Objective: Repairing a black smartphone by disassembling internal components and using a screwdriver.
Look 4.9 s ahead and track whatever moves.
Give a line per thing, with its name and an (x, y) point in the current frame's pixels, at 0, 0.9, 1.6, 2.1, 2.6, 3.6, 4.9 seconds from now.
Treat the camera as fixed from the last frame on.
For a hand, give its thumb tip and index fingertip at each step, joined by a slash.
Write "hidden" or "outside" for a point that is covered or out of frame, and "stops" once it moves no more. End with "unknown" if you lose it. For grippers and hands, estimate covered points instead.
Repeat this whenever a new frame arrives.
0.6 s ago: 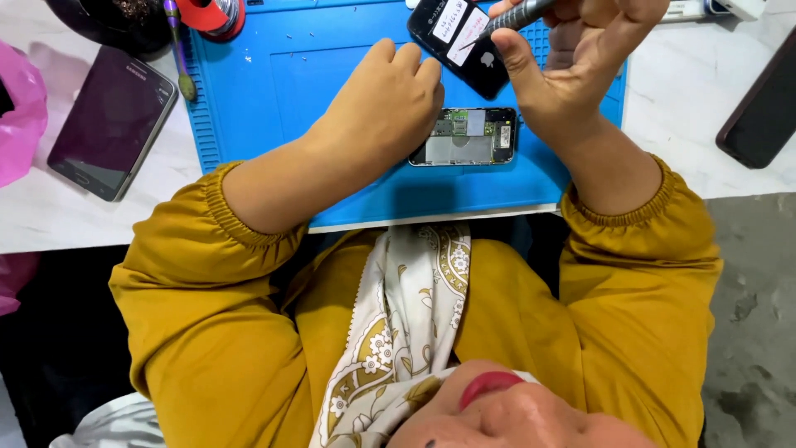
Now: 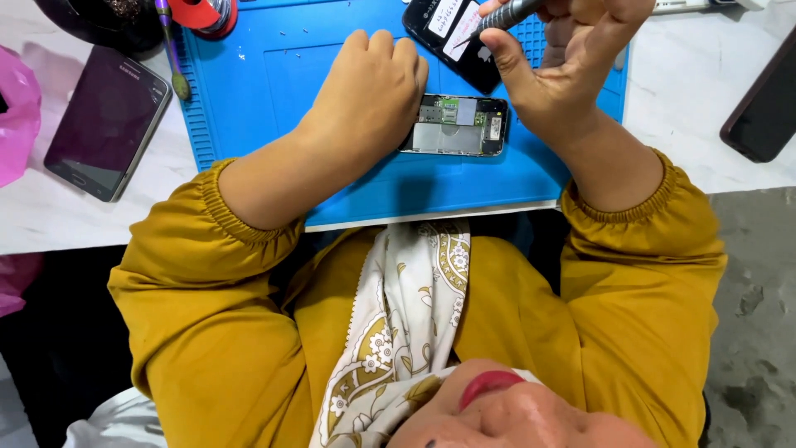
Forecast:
left hand: (398, 82)/(398, 94) (399, 80)/(399, 108) (394, 77)/(399, 100) (395, 78)/(398, 95) (392, 82)/(397, 98) (385, 73)/(393, 98) (394, 69)/(393, 108)
right hand: (491, 31)/outside (488, 31)/outside (487, 31)/outside (487, 32)/outside (487, 30)/outside (478, 35)/outside (479, 46)/outside

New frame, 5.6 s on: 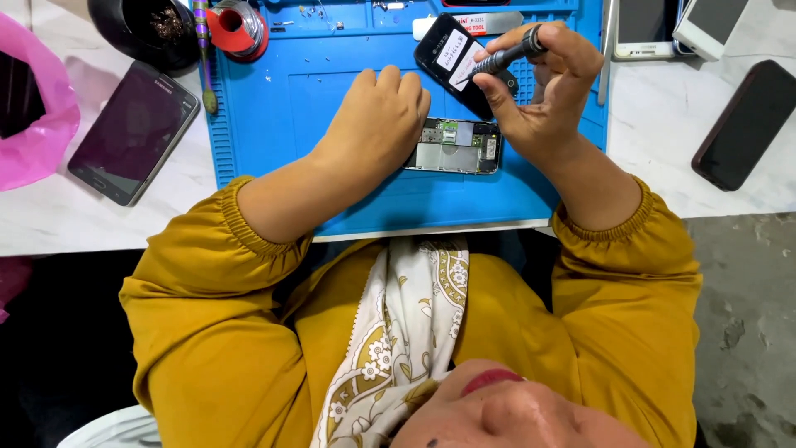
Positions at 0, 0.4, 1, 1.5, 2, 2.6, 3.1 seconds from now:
left hand: (395, 107)/(401, 121) (407, 108)/(401, 117) (408, 105)/(404, 113) (397, 101)/(394, 112) (380, 87)/(386, 105) (393, 107)/(395, 120) (393, 101)/(394, 118)
right hand: (484, 83)/(544, 43) (483, 83)/(541, 44) (479, 83)/(539, 44) (480, 82)/(537, 43) (478, 87)/(534, 50) stops

